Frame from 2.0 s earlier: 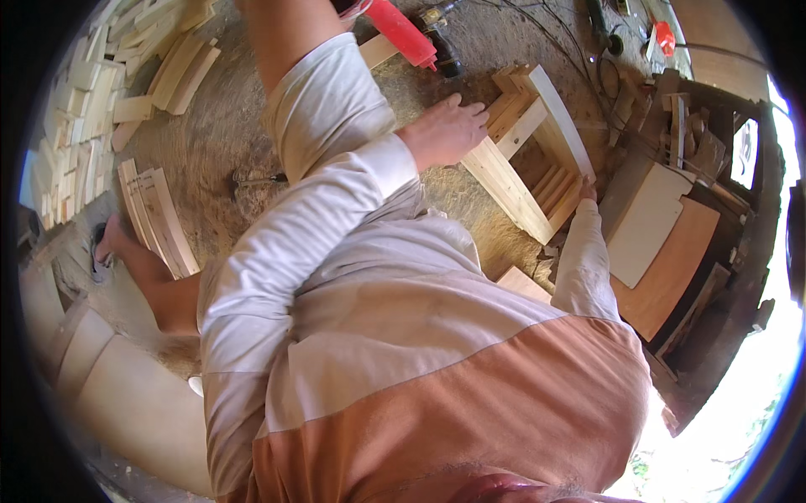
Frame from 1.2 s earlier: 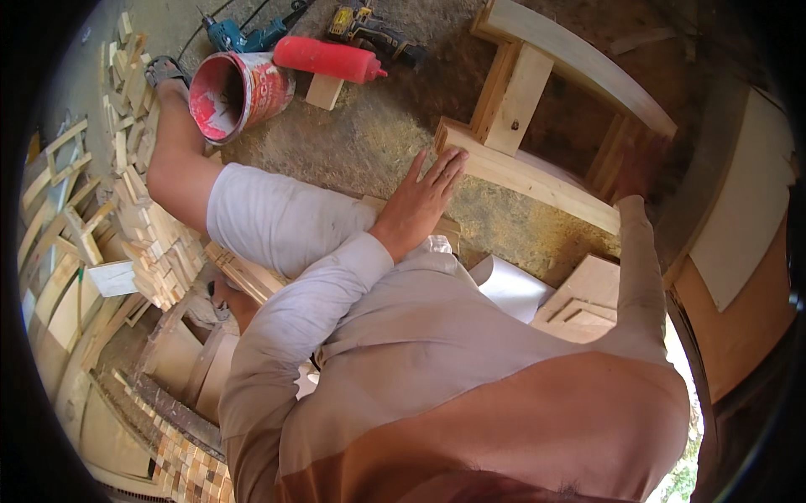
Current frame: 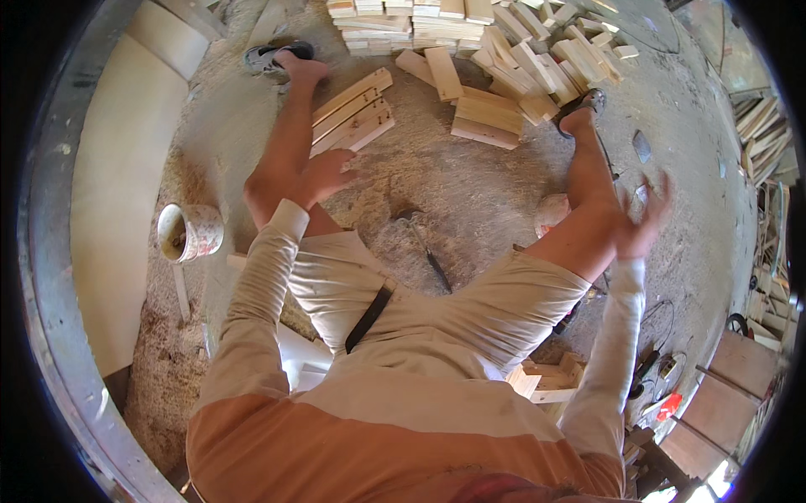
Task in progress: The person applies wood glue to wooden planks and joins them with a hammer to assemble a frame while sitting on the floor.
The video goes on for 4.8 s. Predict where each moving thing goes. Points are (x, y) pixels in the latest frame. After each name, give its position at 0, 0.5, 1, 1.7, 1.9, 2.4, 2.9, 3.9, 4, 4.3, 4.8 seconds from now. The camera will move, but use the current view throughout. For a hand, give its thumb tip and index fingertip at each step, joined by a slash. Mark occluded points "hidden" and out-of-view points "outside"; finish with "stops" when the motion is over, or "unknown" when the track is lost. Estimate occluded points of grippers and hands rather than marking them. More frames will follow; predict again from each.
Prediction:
red glue bottle: (575, 282) (575, 282) (575, 282) (575, 282) (575, 282) (571, 270) (654, 297) (534, 121) (532, 121) (533, 120) (538, 114)
short flat wooden plank: (442, 73) (442, 73) (427, 64) (376, 154) (384, 154) (392, 154) (389, 168) (428, 168) stops
left hand: (358, 174)/(352, 157) (262, 195)/(241, 201) (247, 135)/(240, 129) (365, 147)/(369, 140) (369, 141)/(372, 131) (379, 148)/(377, 142) (402, 171)/(403, 153) (433, 185)/(440, 166) stops
right hand: (628, 192)/(647, 174) (462, 118)/(471, 101) (434, 93)/(444, 81) (479, 165)/(490, 132) (648, 194)/(658, 190) (554, 273)/(576, 282) (649, 287)/(667, 291) (526, 141)/(559, 106) (524, 139)/(556, 107) (542, 146)/(561, 97) (539, 133)/(569, 92)

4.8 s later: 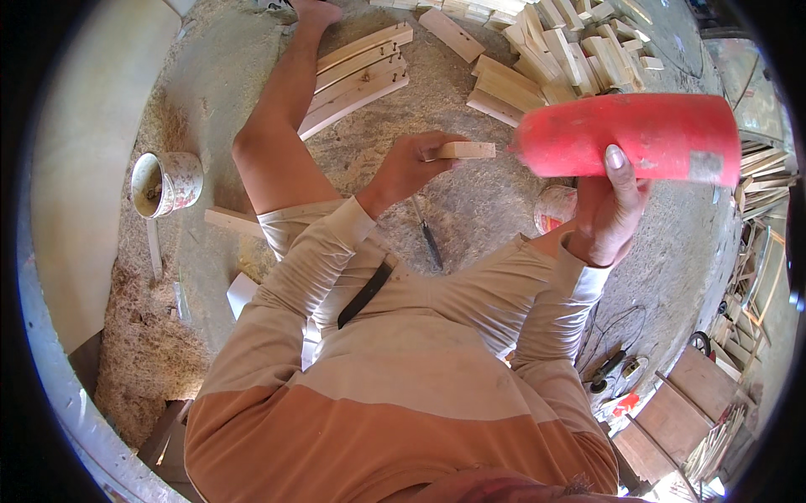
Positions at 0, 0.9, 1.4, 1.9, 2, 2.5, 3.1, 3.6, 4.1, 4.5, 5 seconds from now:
red glue bottle: (626, 138) (565, 122) (581, 127) (573, 118) (541, 128) (522, 192) stops
short flat wooden plank: (465, 151) (450, 151) (461, 150) (454, 137) (440, 138) (450, 145) (469, 149) (482, 143) (501, 124) (500, 108) (476, 121)
long wooden plank with nails: (355, 101) (355, 101) (355, 101) (355, 101) (355, 101) (355, 101) (348, 103) (363, 103) (417, 88) (439, 41) (427, 70)
left hand: (458, 164)/(468, 144) (461, 166)/(464, 146) (460, 166)/(467, 143) (449, 152)/(451, 135) (440, 145)/(440, 130) (446, 123)/(448, 128) (375, 102)/(363, 72) (392, 97)/(388, 78) (443, 50)/(447, 52) (484, 28)/(485, 18) (489, 106)/(478, 71)
right hand: (605, 149)/(636, 112) (550, 129)/(574, 100) (567, 127)/(591, 106) (538, 125)/(566, 108) (517, 136)/(545, 126) (449, 152)/(482, 131) (452, 156)/(482, 141) (463, 150)/(497, 139) (483, 137)/(526, 112) (479, 111)/(528, 99) (458, 122)/(495, 114)

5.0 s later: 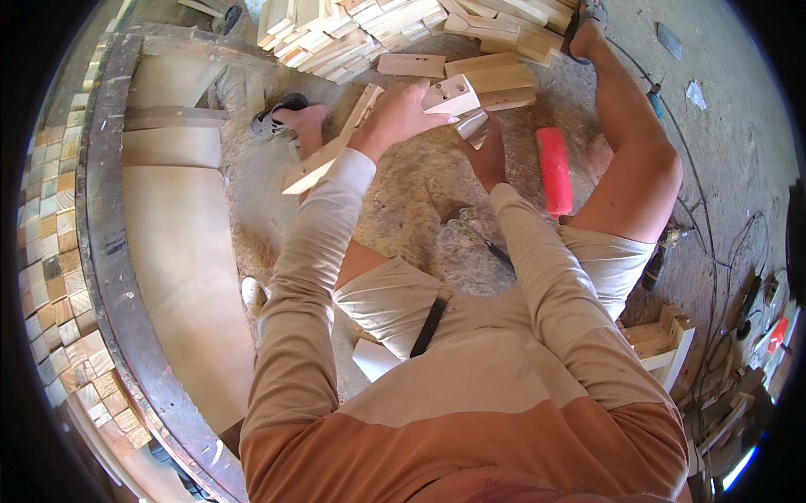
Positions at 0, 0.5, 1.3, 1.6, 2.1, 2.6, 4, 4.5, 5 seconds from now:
long wooden plank with nails: (378, 132) (390, 142) (393, 145) (391, 142) (389, 142) (389, 141) (390, 148) (386, 149) (383, 152)
claw hammer with black grip: (489, 244) (489, 244) (489, 244) (489, 244) (489, 244) (489, 244) (478, 233) (479, 215) (550, 124)
left hand: (451, 121)/(426, 95) (459, 126)/(434, 104) (461, 129)/(439, 112) (462, 128)/(440, 109) (462, 128)/(444, 107) (464, 127)/(447, 107) (468, 128)/(448, 109) (470, 128)/(451, 112) (473, 126)/(461, 112)
right hand: (459, 141)/(485, 112) (457, 135)/(483, 106) (457, 134)/(482, 106) (457, 129)/(483, 103) (459, 131)/(485, 105) (461, 133)/(486, 106) (479, 243)/(485, 230) (472, 217)/(475, 215) (557, 169)/(575, 169)

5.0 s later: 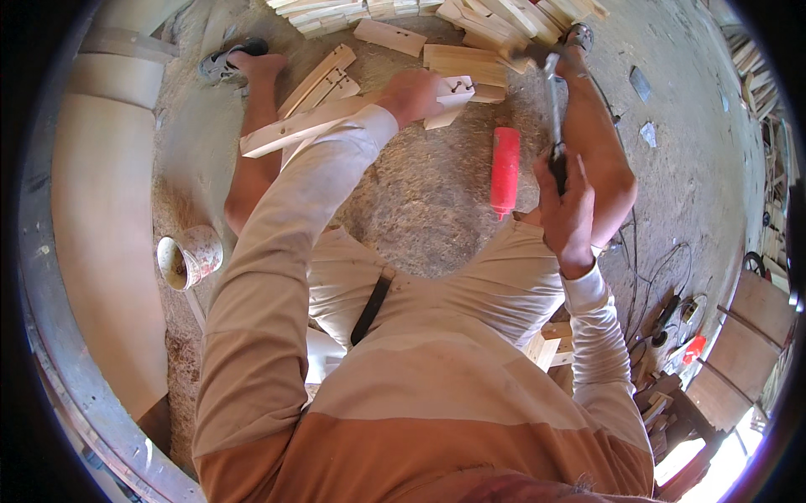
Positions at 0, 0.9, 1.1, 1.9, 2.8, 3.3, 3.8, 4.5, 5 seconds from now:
claw hammer with black grip: (554, 126) (506, 129) (568, 86) (739, 140) (509, 124) (505, 114) (495, 104) (631, 78) (523, 120)
right hand: (535, 166)/(549, 170) (517, 151)/(525, 141) (555, 130)/(565, 115) (697, 92)/(669, 93) (513, 142)/(527, 141) (504, 144)/(517, 141) (488, 106)/(494, 110) (609, 88)/(604, 88) (521, 160)/(529, 146)

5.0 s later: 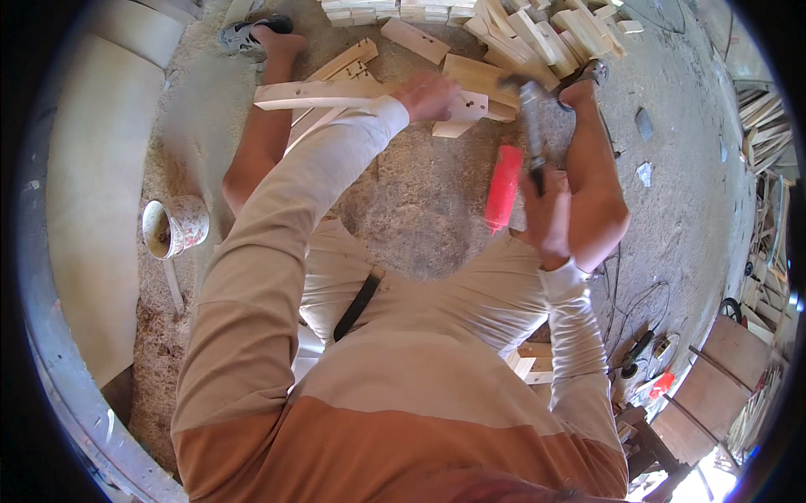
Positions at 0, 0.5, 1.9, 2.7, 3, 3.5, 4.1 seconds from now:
short flat wooden plank: (452, 127) (451, 126) (516, 83) (453, 159) (459, 162) (451, 162) (451, 162)
long wooden plank with nails: (368, 94) (362, 95) (427, 82) (385, 143) (385, 147) (336, 169) (336, 169)
claw hammer with black grip: (535, 138) (496, 149) (582, 166) (450, 202) (425, 218) (434, 198) (434, 198)
thick wooden block: (485, 86) (485, 86) (485, 86) (485, 86) (485, 86) (477, 83) (475, 128)
left hand: (446, 103)/(451, 89) (442, 111)/(445, 95) (452, 60)/(441, 51) (432, 117)/(410, 119) (439, 119)/(423, 118) (410, 127)/(398, 131) (413, 127)/(415, 135)
right hand: (524, 178)/(534, 165) (494, 185)/(504, 188) (561, 169)/(557, 186) (457, 220)/(463, 219) (427, 219)/(435, 217) (501, 106)/(505, 86) (469, 161)/(485, 161)

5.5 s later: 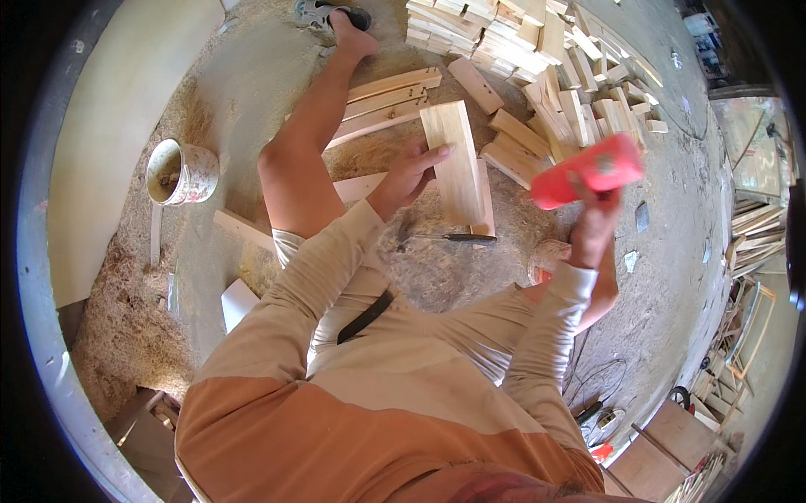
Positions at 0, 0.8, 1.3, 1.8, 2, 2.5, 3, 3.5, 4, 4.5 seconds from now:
red glue bottle: (587, 172) (626, 198) (598, 180) (610, 187) (606, 193) (530, 212) (512, 244) (512, 244) (512, 244) hidden
short flat wooden plank: (484, 201) (484, 201) (484, 201) (484, 201) (484, 201) (484, 201) (484, 201) (479, 204) (492, 204) (523, 165)
long wooden plank with nails: (368, 187) (368, 187) (368, 187) (368, 187) (368, 187) (368, 187) (368, 187) (412, 177) (425, 168) (458, 138)
thick wooden block: (455, 163) (488, 188) (475, 190) (491, 189) (489, 185) (462, 191) (524, 191) (537, 198) (562, 196) (556, 189)
left hand: (447, 150)/(454, 139) (480, 207)/(485, 173) (483, 212)/(488, 176) (484, 214)/(485, 175) (480, 209)/(480, 174) (469, 181)/(468, 169) (459, 171)/(458, 168) (342, 205)/(339, 184) (355, 191)/(354, 172) (377, 167)/(378, 150)
right hand: (576, 176)/(602, 158) (610, 209)/(642, 171) (576, 184)/(607, 158) (592, 185)/(620, 165) (582, 189)/(612, 170) (523, 199)/(549, 197) (505, 201)/(516, 185) (517, 200)/(532, 192) (544, 199)/(555, 193) (536, 207)/(559, 184)

